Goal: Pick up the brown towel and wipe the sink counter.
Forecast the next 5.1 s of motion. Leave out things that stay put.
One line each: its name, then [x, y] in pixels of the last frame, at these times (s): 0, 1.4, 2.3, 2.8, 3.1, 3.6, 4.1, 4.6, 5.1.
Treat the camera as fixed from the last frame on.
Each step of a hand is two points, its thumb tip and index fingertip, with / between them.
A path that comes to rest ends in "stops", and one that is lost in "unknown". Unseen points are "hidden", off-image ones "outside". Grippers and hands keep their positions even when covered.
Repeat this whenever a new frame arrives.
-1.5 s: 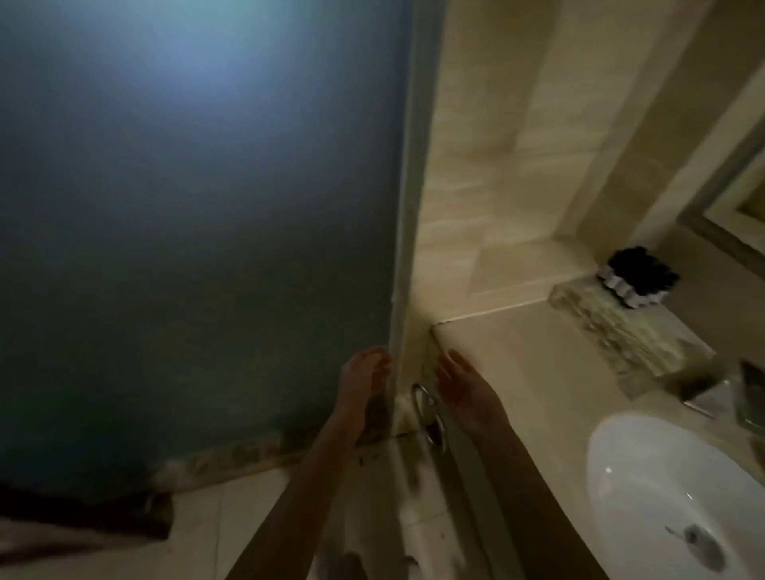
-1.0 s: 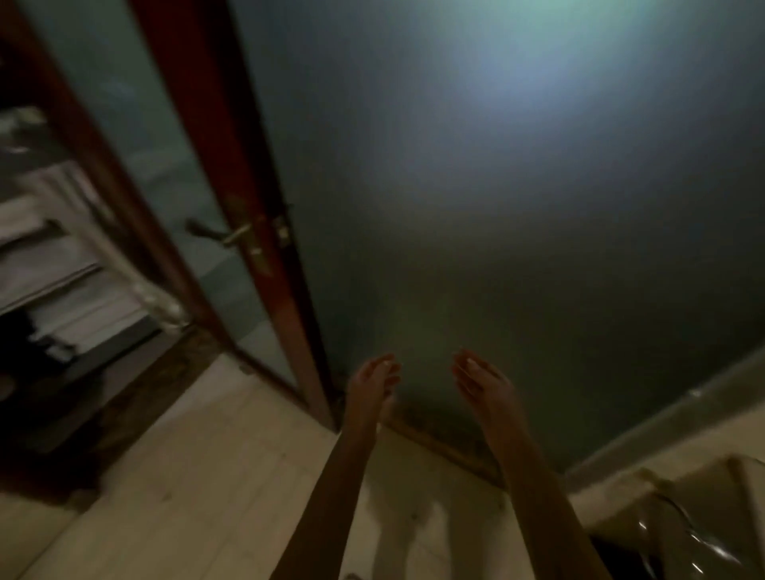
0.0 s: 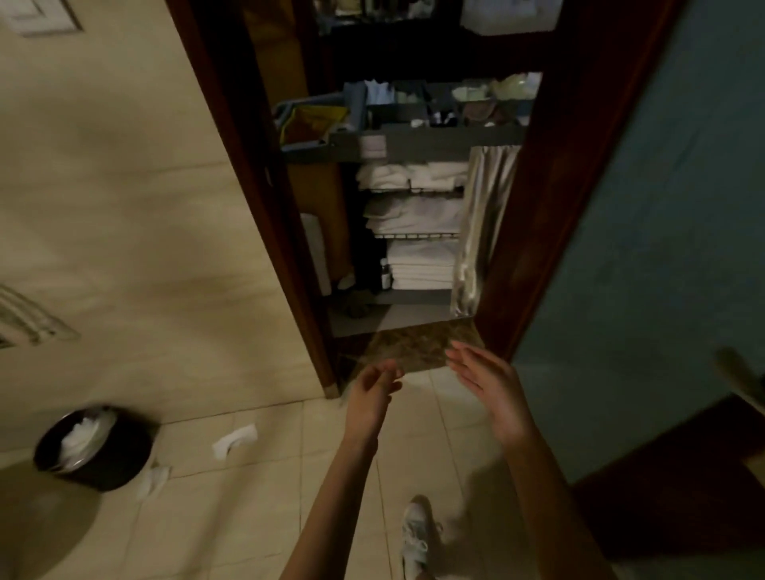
brown towel: [482, 112] [482, 112] [487, 108] [491, 111] [491, 115] [499, 88] [510, 77] [508, 137] [476, 287]
left hand: [394, 367]/[402, 364] [430, 135]/[435, 130] [485, 107]/[482, 96] [490, 112]/[482, 97] [483, 113]/[487, 95] [487, 81]/[496, 56] [507, 78]/[536, 57] [506, 137]/[566, 121] [477, 286]/[582, 287]
right hand: [461, 353]/[451, 343] [455, 140]/[452, 138] [492, 108]/[508, 107] [498, 114]/[500, 99] [499, 110]/[502, 114] [505, 96]/[513, 87] [517, 67]/[526, 60] [524, 111]/[534, 107] [494, 295]/[511, 269]

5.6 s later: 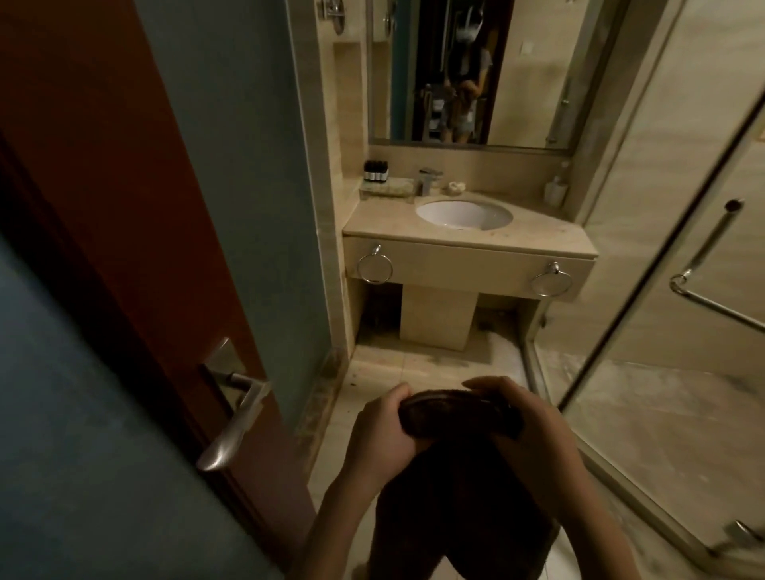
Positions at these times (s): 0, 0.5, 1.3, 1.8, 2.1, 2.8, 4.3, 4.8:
brown towel: [460, 472] [442, 304] [501, 227] [458, 215] [445, 223] [416, 219] [398, 208] [386, 213]
left hand: [446, 434]/[437, 406] [426, 298]/[435, 278] [475, 234]/[469, 222] [426, 228]/[415, 217] [409, 232]/[395, 221] [383, 220]/[372, 225] [380, 231]/[363, 218] [379, 239]/[362, 229]
right hand: [474, 424]/[461, 386] [451, 303]/[471, 281] [499, 224]/[506, 215] [459, 215]/[463, 202] [428, 226]/[429, 217] [401, 211]/[400, 210] [399, 227]/[393, 228] [365, 218]/[358, 221]

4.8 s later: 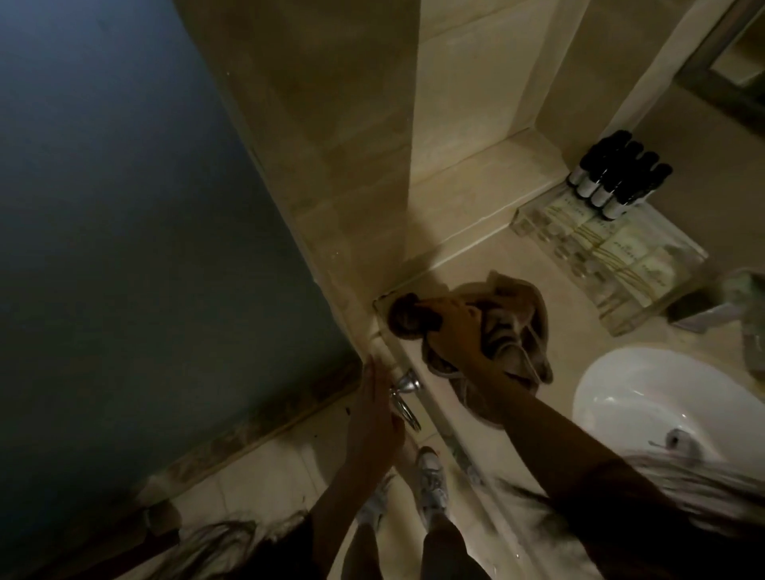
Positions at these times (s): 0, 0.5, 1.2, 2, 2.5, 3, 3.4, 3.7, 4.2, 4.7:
brown towel: [493, 341] [554, 493] outside outside outside outside outside outside outside outside
left hand: [394, 407]/[379, 358] [489, 487]/[510, 442] outside outside outside outside outside outside outside outside/[628, 574]
right hand: [427, 321]/[417, 309] [474, 479]/[471, 454] outside outside outside outside outside outside outside outside

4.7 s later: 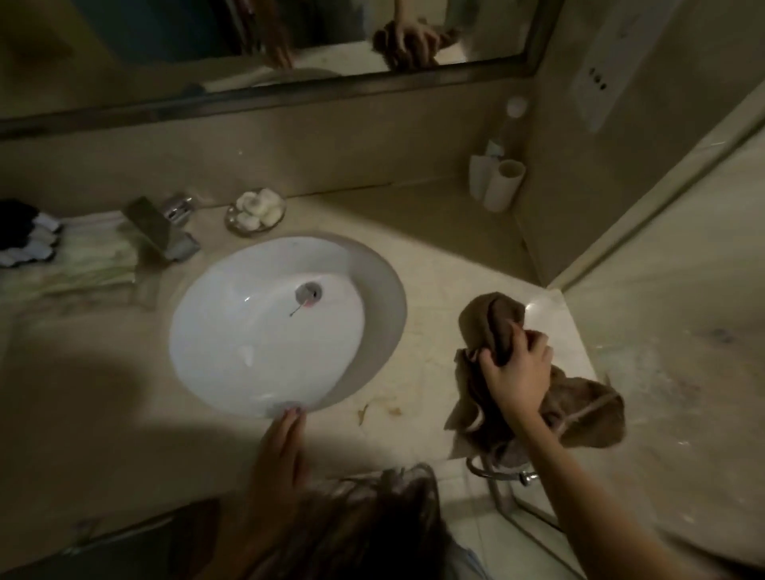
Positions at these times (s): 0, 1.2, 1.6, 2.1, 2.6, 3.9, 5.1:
brown towel: [526, 389] [217, 470] [149, 502] [369, 413] [431, 298] [319, 239] [339, 237]
glass dish of white soaps: [257, 210] [257, 210] [257, 210] [257, 210] [257, 210] [237, 295] [262, 229]
left hand: [297, 442]/[299, 411] [127, 575]/[84, 544] [85, 563]/[38, 535] [289, 417]/[285, 372] [346, 298]/[339, 255] [244, 307]/[228, 308] [263, 249]/[251, 241]
right hand: [483, 350]/[510, 325] [173, 479]/[191, 430] [81, 546]/[61, 503] [376, 369]/[394, 339] [439, 236]/[462, 227] [261, 226]/[268, 202] [341, 207]/[343, 189]

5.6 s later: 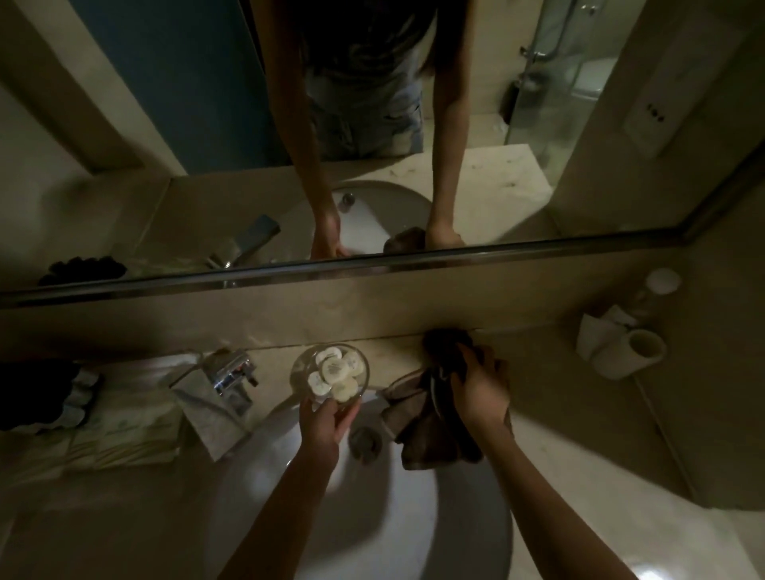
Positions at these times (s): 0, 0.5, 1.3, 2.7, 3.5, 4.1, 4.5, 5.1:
brown towel: [439, 404] [587, 483] [569, 482] [576, 455] [568, 481] [577, 486] [599, 578] outside
plastic bottle and toilet paper roll: [625, 336] [625, 336] [634, 333] [629, 334] [541, 328] [628, 330] [627, 337] [627, 337]
left hand: [341, 398]/[327, 380] [381, 435]/[362, 429] [638, 351]/[645, 319] [641, 370]/[602, 311] [585, 354]/[515, 327] [652, 364]/[600, 328] [598, 402]/[560, 341] [543, 547]/[558, 503]
right hand: [457, 369]/[465, 343] [634, 465]/[651, 454] [597, 456]/[606, 439] [606, 428]/[625, 407] [551, 445]/[547, 413] [579, 436]/[593, 411] [619, 541]/[619, 493] outside

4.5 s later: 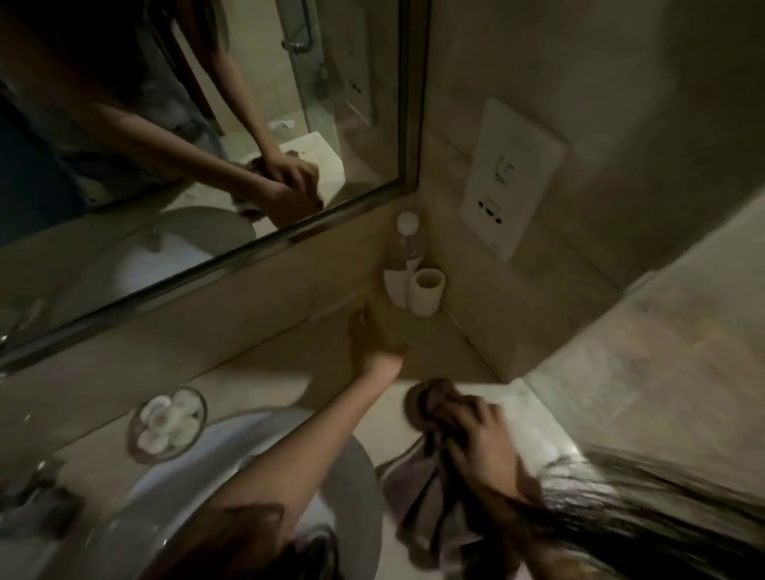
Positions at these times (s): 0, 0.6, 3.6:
brown towel: [442, 478] [516, 547] hidden
left hand: [410, 339]/[368, 301] [394, 480]/[394, 437] unknown
right hand: [448, 442]/[443, 404] [525, 480]/[540, 446] unknown

